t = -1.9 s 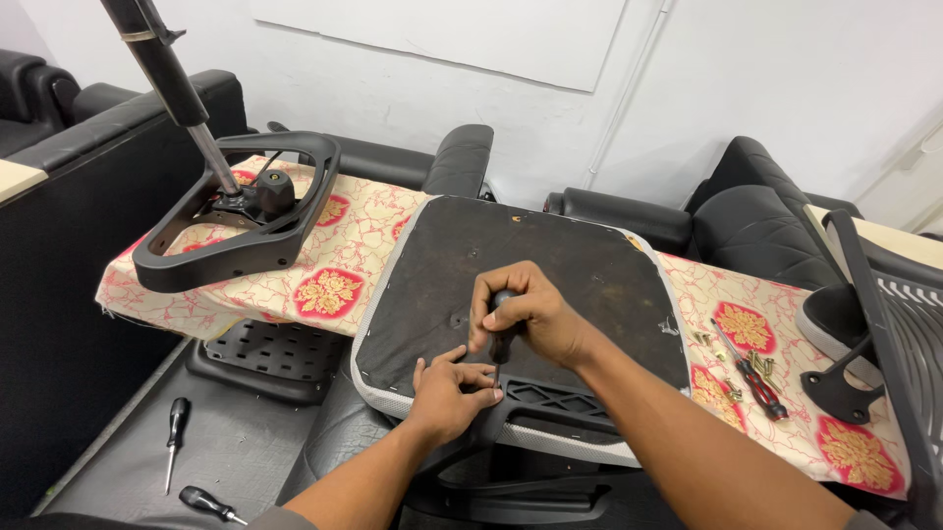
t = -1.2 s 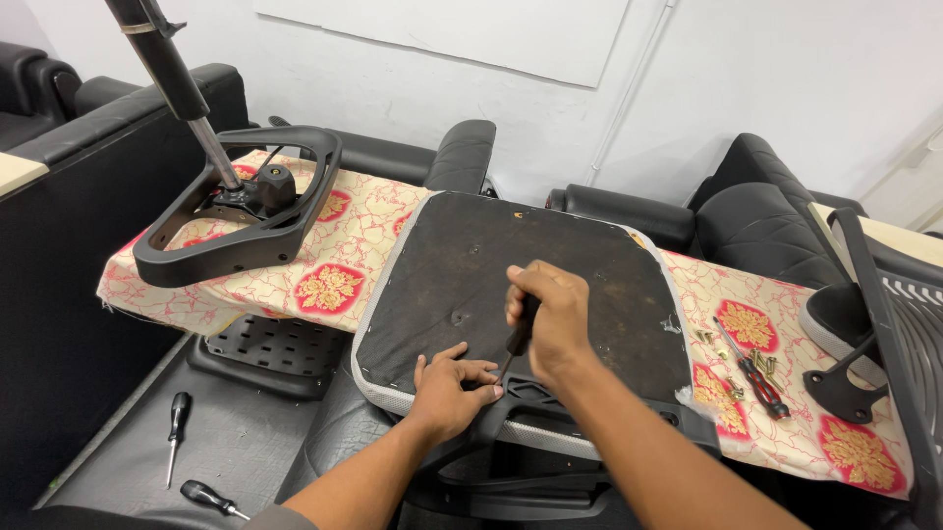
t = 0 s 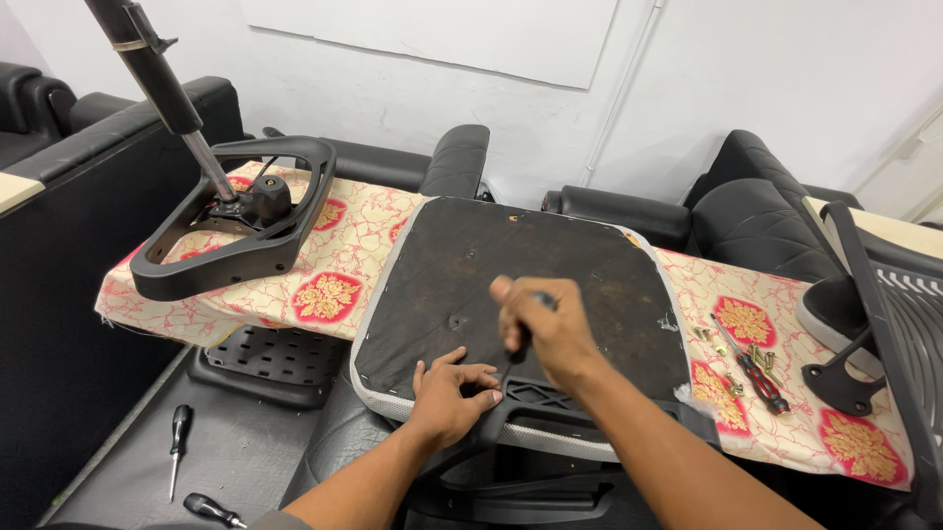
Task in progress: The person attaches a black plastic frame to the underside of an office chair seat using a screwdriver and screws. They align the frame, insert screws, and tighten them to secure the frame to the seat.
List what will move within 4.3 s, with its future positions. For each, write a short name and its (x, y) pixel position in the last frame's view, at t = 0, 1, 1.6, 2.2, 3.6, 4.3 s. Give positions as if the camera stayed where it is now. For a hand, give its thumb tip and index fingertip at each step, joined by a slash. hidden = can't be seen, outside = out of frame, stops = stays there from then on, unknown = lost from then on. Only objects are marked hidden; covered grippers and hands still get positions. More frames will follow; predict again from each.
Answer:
black-handled screwdriver: (519, 349) (799, 494) (805, 486) (802, 492) (663, 384) (521, 343)
black plastic armrest frame: (557, 402) (587, 407) (595, 412) (592, 413) (580, 414) (569, 418)
left hand: (498, 396)/(499, 391) (531, 435)/(506, 359) (538, 445)/(519, 379) (539, 443)/(517, 380) (503, 397)/(502, 377) (491, 399)/(495, 390)
right hand: (498, 286)/(509, 326) (663, 468)/(688, 401) (662, 465)/(687, 411) (659, 463)/(687, 415) (665, 311)/(661, 336) (501, 309)/(521, 294)

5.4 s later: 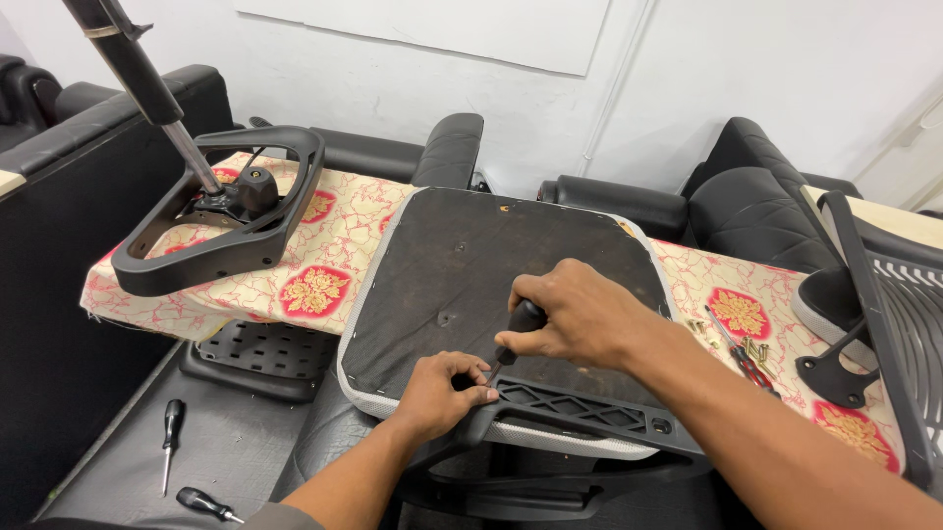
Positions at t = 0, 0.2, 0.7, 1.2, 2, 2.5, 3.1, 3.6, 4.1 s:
black-handled screwdriver: (508, 349) (508, 350) (500, 353) (500, 355) (507, 333) (524, 338) (525, 339) (519, 341) (512, 340)
black plastic armrest frame: (567, 412) (566, 413) (548, 413) (588, 418) (565, 412) stops
right hand: (503, 341)/(523, 311) (495, 332)/(509, 325) (493, 269)/(499, 324) (493, 270)/(491, 327) (493, 304)/(510, 280) (526, 306)/(553, 306) (531, 303)/(551, 305) (518, 296)/(546, 303) (520, 280)/(542, 293)

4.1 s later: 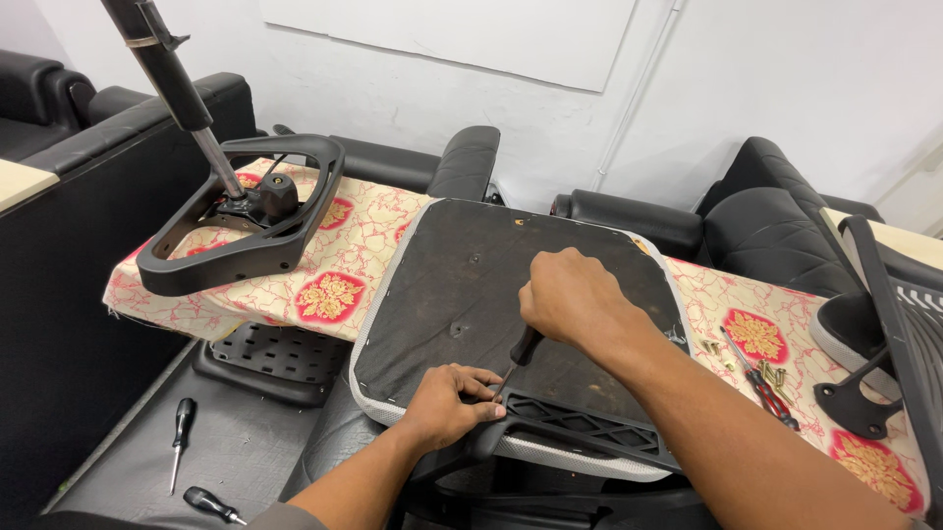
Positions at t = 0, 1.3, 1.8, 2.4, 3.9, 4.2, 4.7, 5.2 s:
black-handled screwdriver: (523, 350) (547, 357) (543, 355) (547, 353) (534, 347) (530, 348) (531, 348) (521, 350)
right hand: (534, 291)/(555, 305) (553, 312)/(578, 322) (551, 321)/(568, 320) (558, 320)/(575, 316) (542, 317)/(557, 304) (537, 314)/(555, 302) (538, 312)/(563, 309) (538, 330)/(548, 317)

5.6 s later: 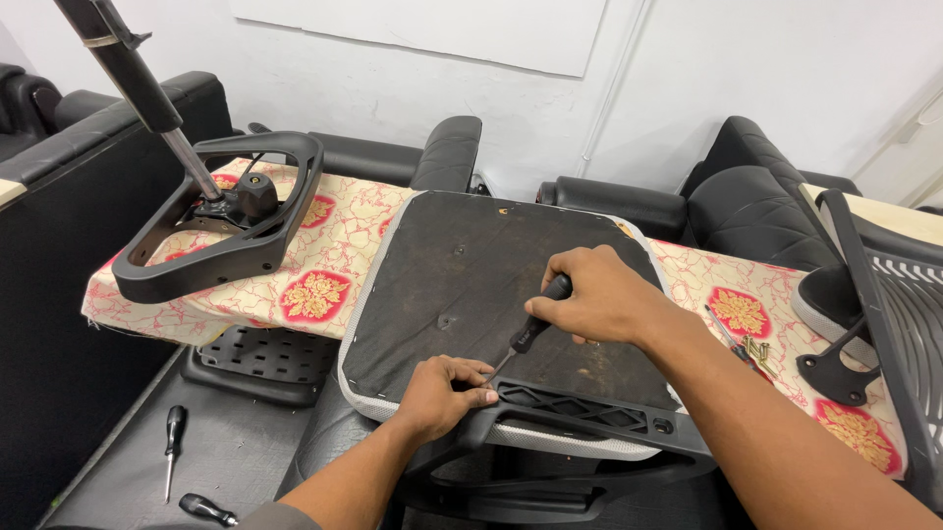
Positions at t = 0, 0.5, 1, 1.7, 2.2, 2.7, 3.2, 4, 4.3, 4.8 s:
black-handled screwdriver: (525, 339) (523, 337) (519, 335) (524, 337) (523, 338) (525, 339) (521, 336) (507, 341) stops
right hand: (536, 306)/(555, 308) (527, 297)/(549, 304) (519, 290)/(535, 290) (530, 300)/(545, 295) (532, 299)/(549, 295) (534, 303)/(549, 302) (519, 299)/(537, 291) (503, 315)/(524, 300) (495, 317)/(524, 306) (503, 311)/(529, 306)

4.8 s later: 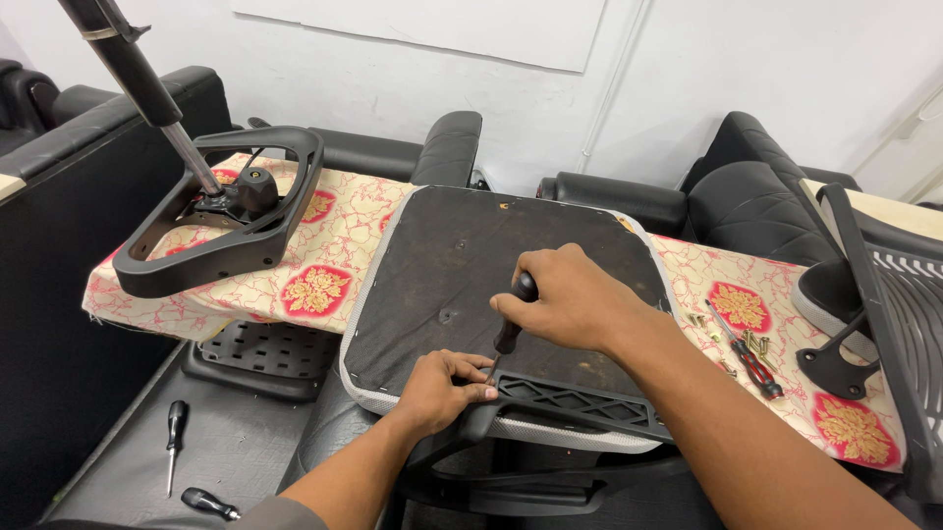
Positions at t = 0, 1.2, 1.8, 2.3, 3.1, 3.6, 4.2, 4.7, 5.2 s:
black-handled screwdriver: (507, 337) (512, 340) (523, 341) (516, 335) (523, 331) (522, 332) (520, 332) (519, 325) (528, 326)
right hand: (505, 307)/(531, 302) (513, 310)/(530, 297) (530, 312)/(550, 304) (515, 292)/(541, 294) (527, 288)/(549, 299) (528, 286)/(550, 294) (524, 295)/(543, 293) (520, 284)/(545, 289) (526, 293)/(542, 292)

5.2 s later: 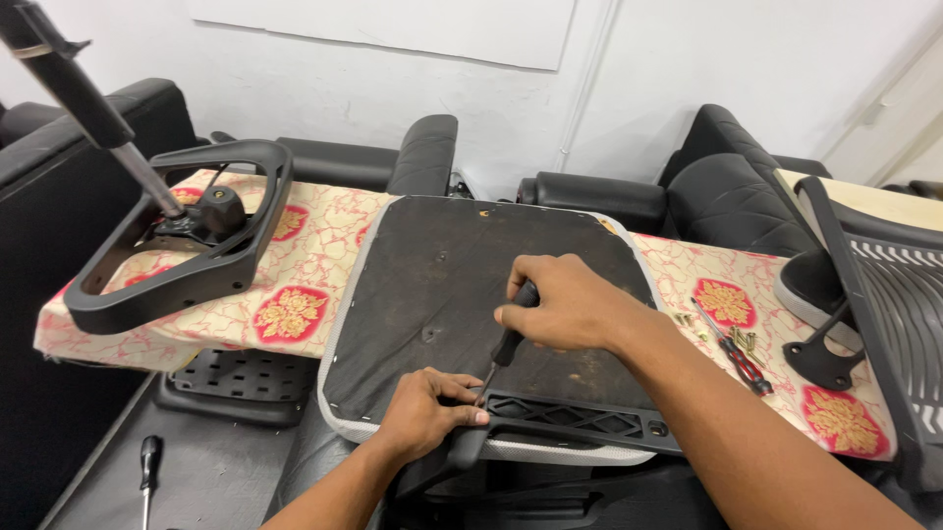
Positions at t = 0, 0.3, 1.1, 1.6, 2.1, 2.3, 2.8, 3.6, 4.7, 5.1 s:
black-handled screwdriver: (507, 346) (511, 346) (507, 346) (516, 354) (522, 363) (523, 362) (520, 356) (526, 362) (581, 336) (582, 338)
left hand: (484, 420)/(482, 396) (482, 414)/(485, 399) (478, 418)/(481, 405) (479, 416)/(487, 407) (478, 424)/(487, 412) (475, 422)/(484, 412) (479, 417)/(486, 412) (481, 420)/(481, 419) (512, 331)/(506, 324) (514, 335)/(515, 325)
right hand: (503, 312)/(520, 308) (509, 304)/(537, 306) (507, 316)/(528, 308) (531, 317)/(546, 307) (524, 316)/(555, 330) (531, 328)/(542, 324) (533, 328)/(544, 310) (541, 334)/(550, 328) (619, 358)/(620, 327) (622, 361)/(625, 323)

